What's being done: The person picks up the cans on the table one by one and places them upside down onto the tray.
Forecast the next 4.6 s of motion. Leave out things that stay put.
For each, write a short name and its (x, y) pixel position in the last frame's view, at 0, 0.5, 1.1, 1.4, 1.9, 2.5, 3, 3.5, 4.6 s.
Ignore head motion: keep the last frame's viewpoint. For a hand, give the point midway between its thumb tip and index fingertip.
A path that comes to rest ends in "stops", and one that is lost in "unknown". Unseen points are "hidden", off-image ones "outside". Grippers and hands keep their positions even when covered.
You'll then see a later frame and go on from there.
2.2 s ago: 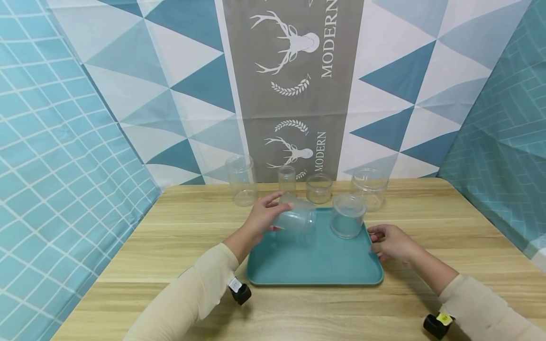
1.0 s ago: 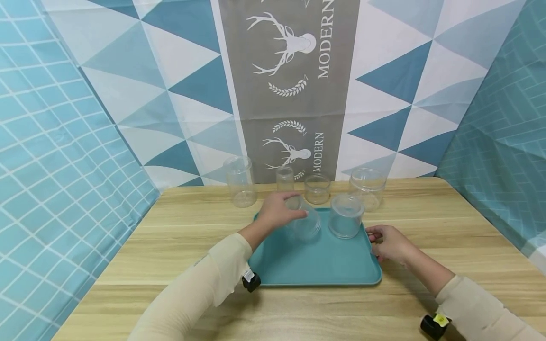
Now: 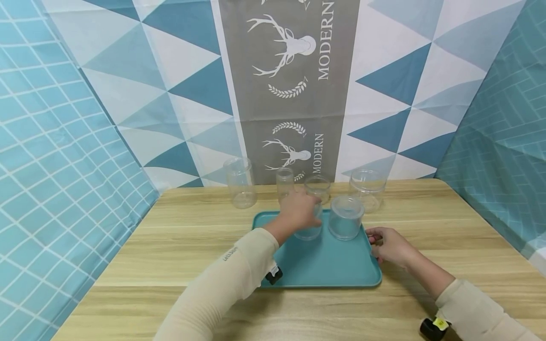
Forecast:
left hand: (317, 212) (317, 210) (313, 210) (310, 210) (298, 202) (289, 196) (285, 192) (284, 185) (285, 176)
right hand: (367, 245) (367, 245) (367, 246) (367, 247) (368, 247) (366, 243) (363, 227) (350, 206) (333, 190)

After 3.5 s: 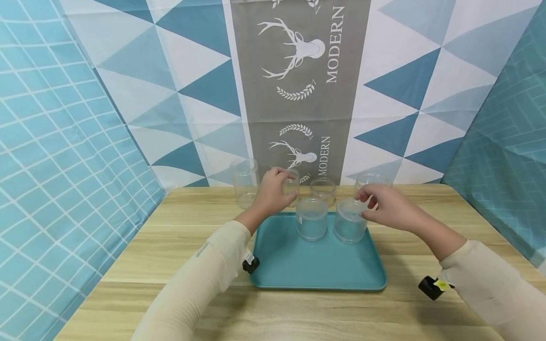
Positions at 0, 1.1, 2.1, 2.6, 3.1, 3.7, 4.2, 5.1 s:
slim clear plastic can: (290, 188) (290, 188) (290, 188) (291, 187) (290, 184) (288, 174) (291, 169) (308, 173)
left hand: (291, 186) (291, 178) (293, 175) (293, 178) (292, 172) (289, 160) (290, 157) (304, 159)
right hand: (357, 208) (340, 192) (330, 192) (329, 191) (328, 185) (328, 178) (331, 177) (333, 179)

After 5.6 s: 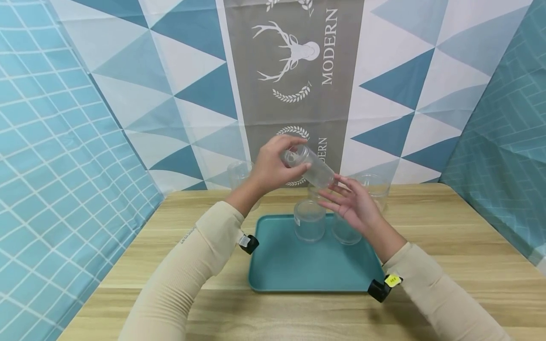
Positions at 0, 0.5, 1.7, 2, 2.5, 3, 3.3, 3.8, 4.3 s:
slim clear plastic can: (313, 168) (326, 173) (333, 176) (332, 177) (328, 179) (321, 179) (311, 181) (302, 182) (296, 187)
left hand: (304, 153) (315, 159) (296, 185) (286, 197) (271, 214) (255, 226) (250, 235) (247, 243) (247, 245)
right hand: (334, 176) (340, 172) (353, 173) (351, 173) (347, 170) (338, 166) (325, 166) (312, 167) (302, 172)

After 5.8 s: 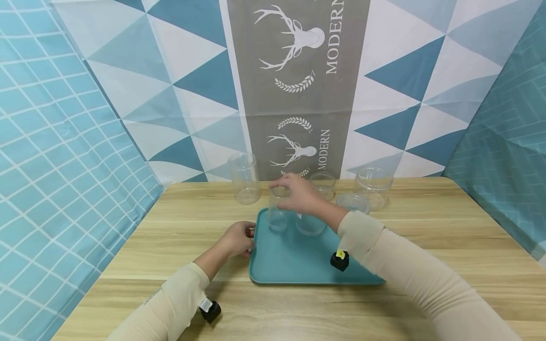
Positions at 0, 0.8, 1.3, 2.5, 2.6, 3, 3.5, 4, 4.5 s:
left hand: (248, 238) (249, 238) (249, 238) (249, 239) (250, 239) (251, 231) (253, 219) (246, 203) (241, 186)
right hand: (269, 197) (265, 202) (264, 202) (275, 205) (278, 206) (287, 209) (302, 215) (310, 213) (309, 207)

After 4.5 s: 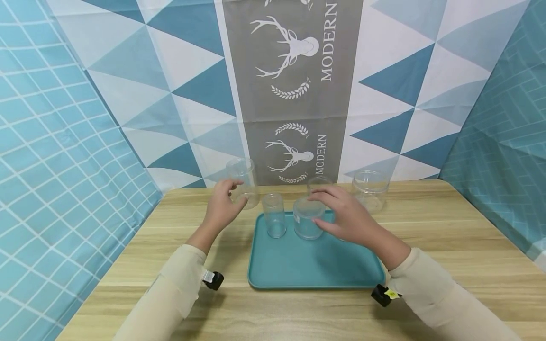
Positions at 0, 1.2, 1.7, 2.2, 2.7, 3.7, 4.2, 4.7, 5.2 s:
large tall clear plastic can: (243, 184) (243, 184) (243, 184) (243, 184) (242, 185) (236, 196) (233, 201) (230, 194) (225, 177)
left hand: (239, 190) (235, 167) (239, 164) (241, 164) (240, 163) (239, 177) (235, 179) (225, 171) (216, 156)
right hand: (306, 211) (278, 203) (268, 204) (263, 205) (255, 202) (247, 207) (248, 214) (254, 215) (259, 211)

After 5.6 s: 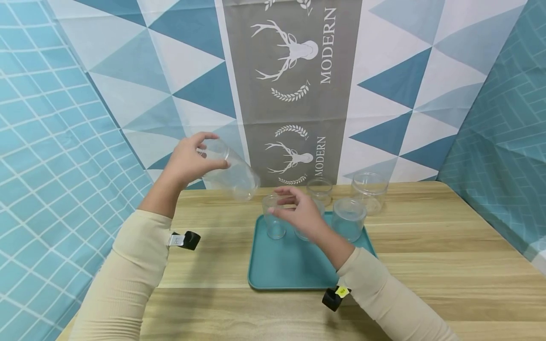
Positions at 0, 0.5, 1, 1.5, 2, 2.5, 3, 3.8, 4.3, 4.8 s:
large tall clear plastic can: (230, 170) (243, 169) (259, 171) (277, 171) (290, 182) (301, 192) (311, 200) (320, 206) (318, 214) (317, 223)
left hand: (217, 149) (227, 146) (242, 149) (252, 153) (263, 166) (269, 179) (271, 198) (261, 215) (253, 232) (249, 242)
right hand: (266, 200) (279, 189) (291, 181) (303, 173) (311, 180) (324, 183) (337, 190) (341, 188) (337, 192) (333, 194)

